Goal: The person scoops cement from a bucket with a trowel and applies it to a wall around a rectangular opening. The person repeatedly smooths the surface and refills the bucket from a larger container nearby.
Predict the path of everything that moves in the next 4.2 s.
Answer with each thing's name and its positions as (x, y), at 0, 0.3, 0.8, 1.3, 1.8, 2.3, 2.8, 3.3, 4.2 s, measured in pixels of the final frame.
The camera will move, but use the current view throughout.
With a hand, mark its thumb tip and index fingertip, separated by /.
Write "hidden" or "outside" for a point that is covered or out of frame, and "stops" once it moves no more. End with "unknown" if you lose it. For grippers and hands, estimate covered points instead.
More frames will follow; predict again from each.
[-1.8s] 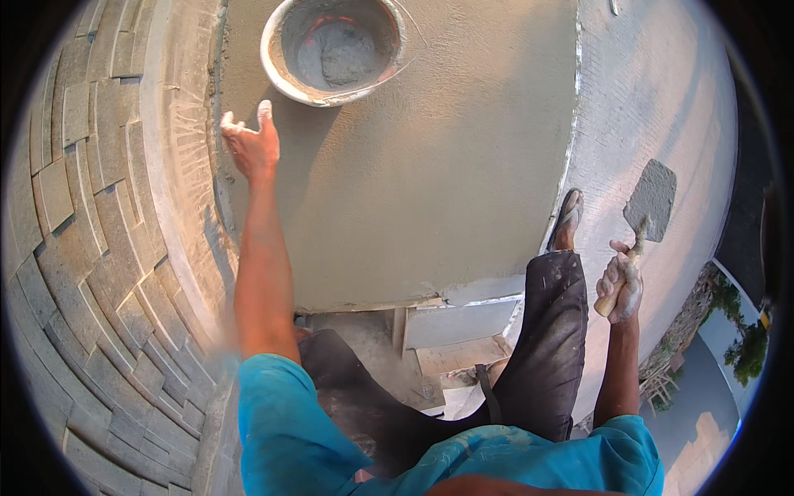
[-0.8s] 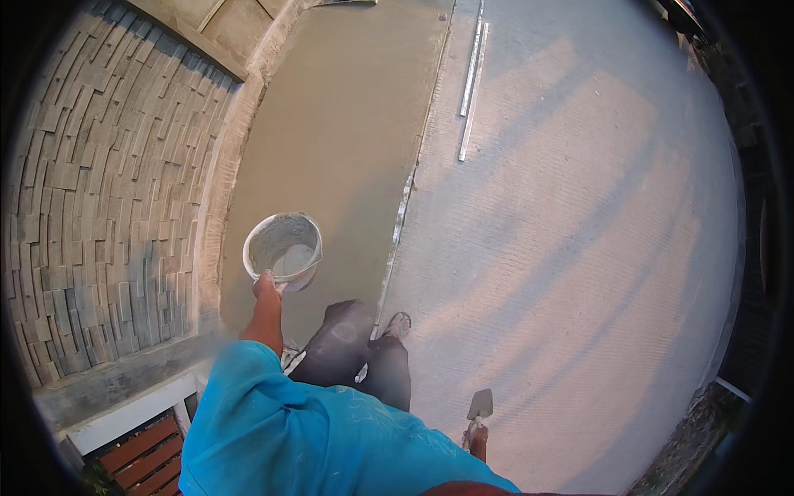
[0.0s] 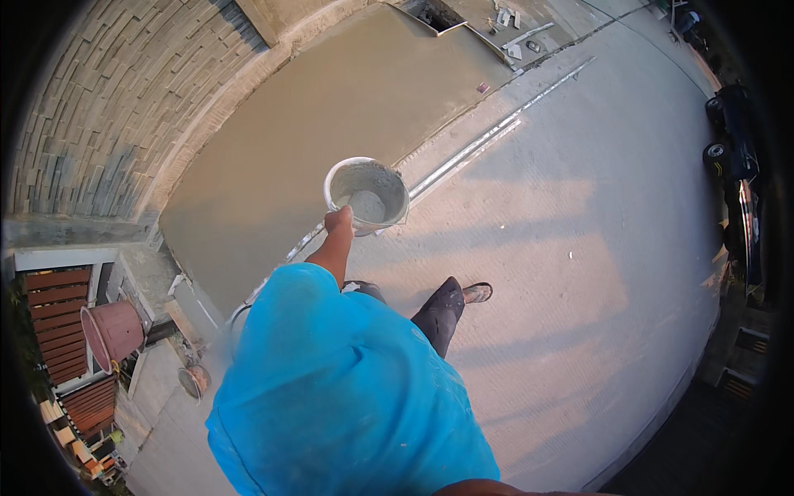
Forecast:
cement-stained plastic bucket: (366, 196) (436, 196) (546, 133) (606, 87) (638, 68) (652, 52) (664, 52) (670, 42) (682, 45)
wooden-handled trowel: hidden hidden (653, 268) (673, 230) (698, 148) (698, 157) (707, 102) (704, 121) (708, 101)
left hand: (346, 206)/(341, 211) (426, 204)/(413, 213) (539, 142)/(527, 146) (602, 91)/(595, 96) (635, 67)/(630, 70) (651, 53)/(645, 54) (662, 52)/(659, 51) (669, 42)/(666, 43) (681, 44)/(678, 43)
right hand: (477, 423)/(465, 424) (594, 357)/(585, 364) (647, 277)/(646, 279) (669, 227)/(668, 231) (697, 152)/(698, 157) (695, 151)/(695, 156) (707, 103)/(708, 108) (702, 116)/(703, 121) (708, 99)/(709, 103)

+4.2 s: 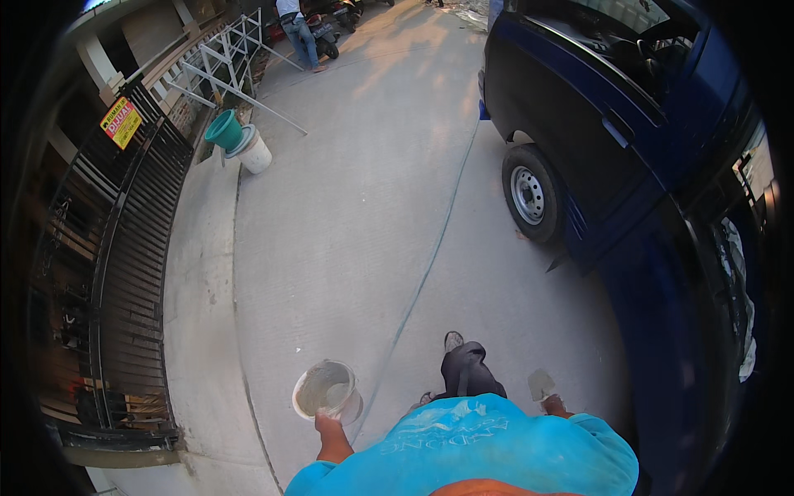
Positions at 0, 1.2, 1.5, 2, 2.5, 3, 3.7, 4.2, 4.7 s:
cement-stained plastic bucket: (326, 393) (351, 112) (373, 77) (402, 46) (423, 21) (439, 11) (466, 1) (486, 14) (495, 26)
wooden-handled trowel: (543, 389) (457, 84) (463, 55) (493, 57) (495, 48) (483, 18) (486, 19) (500, 31) (508, 38)
left hand: (323, 407)/(321, 403) (346, 113)/(343, 121) (367, 75)/(365, 83) (399, 45)/(398, 49) (419, 19)/(416, 22) (434, 9)/(431, 11) outside (482, 11)/(482, 12) (492, 21)/(491, 23)
right hand: (539, 402)/(550, 400) (451, 86)/(461, 93) (459, 55)/(467, 61) (489, 57)/(492, 61) (492, 48)/(493, 49) (481, 19)/(485, 21) (485, 17)/(486, 20) (496, 28)/(495, 31) (508, 37)/(506, 38)

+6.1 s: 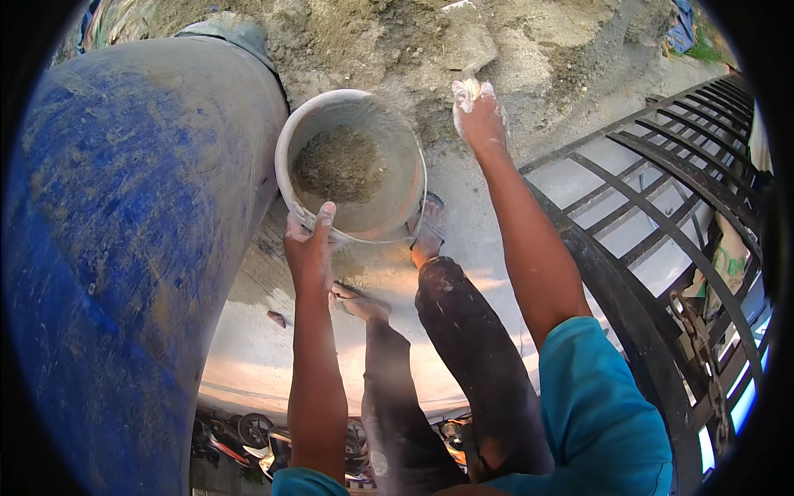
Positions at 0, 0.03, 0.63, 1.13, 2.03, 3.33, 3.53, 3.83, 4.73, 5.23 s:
cement-stained plastic bucket: (351, 166) (353, 167) (346, 162) (352, 166) (386, 323) (300, 479) (294, 482) (291, 488) outside (187, 474)
wooden-handled trowel: (468, 62) (457, 60) (409, 26) (438, 56) (427, 313) (332, 483) (277, 488) (252, 487) outside (216, 478)
left hand: (333, 206)/(311, 197) (334, 206)/(311, 197) (325, 200)/(308, 195) (337, 199)/(306, 200) (362, 359)/(336, 328) (307, 485)/(285, 468) (299, 482)/(280, 472) (296, 490)/(273, 474) outside outside/(215, 493)
right hand: (452, 89)/(473, 89) (446, 82)/(468, 83) (404, 17)/(403, 38) (426, 45)/(429, 61) (436, 345)/(454, 320) outside/(346, 482) outside/(306, 491) outside unknown

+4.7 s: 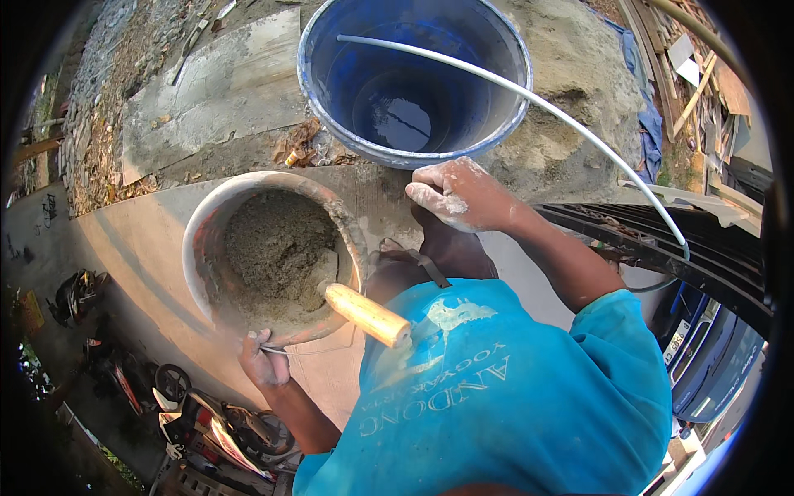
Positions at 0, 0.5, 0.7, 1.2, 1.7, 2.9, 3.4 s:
cement-stained plastic bucket: (275, 258) (243, 230) (225, 221) (175, 197) (174, 122) (194, 163) (202, 173)
wooden-handled trowel: (341, 298) (290, 238) (263, 220) (203, 206) (195, 155) (222, 168) (234, 176)
left hand: (260, 331)/(244, 307) (237, 294)/(230, 279) (218, 272)/(213, 262) (160, 237)/(160, 226) (138, 173)/(145, 155) (174, 204)/(177, 192) (184, 218)/(187, 204)
right hand: (410, 189)/(421, 195) (461, 103)/(477, 122) (446, 117)/(446, 109) (376, 117)/(384, 129) (356, 109)/(361, 118) (341, 103)/(344, 125) (257, 173)/(272, 151)

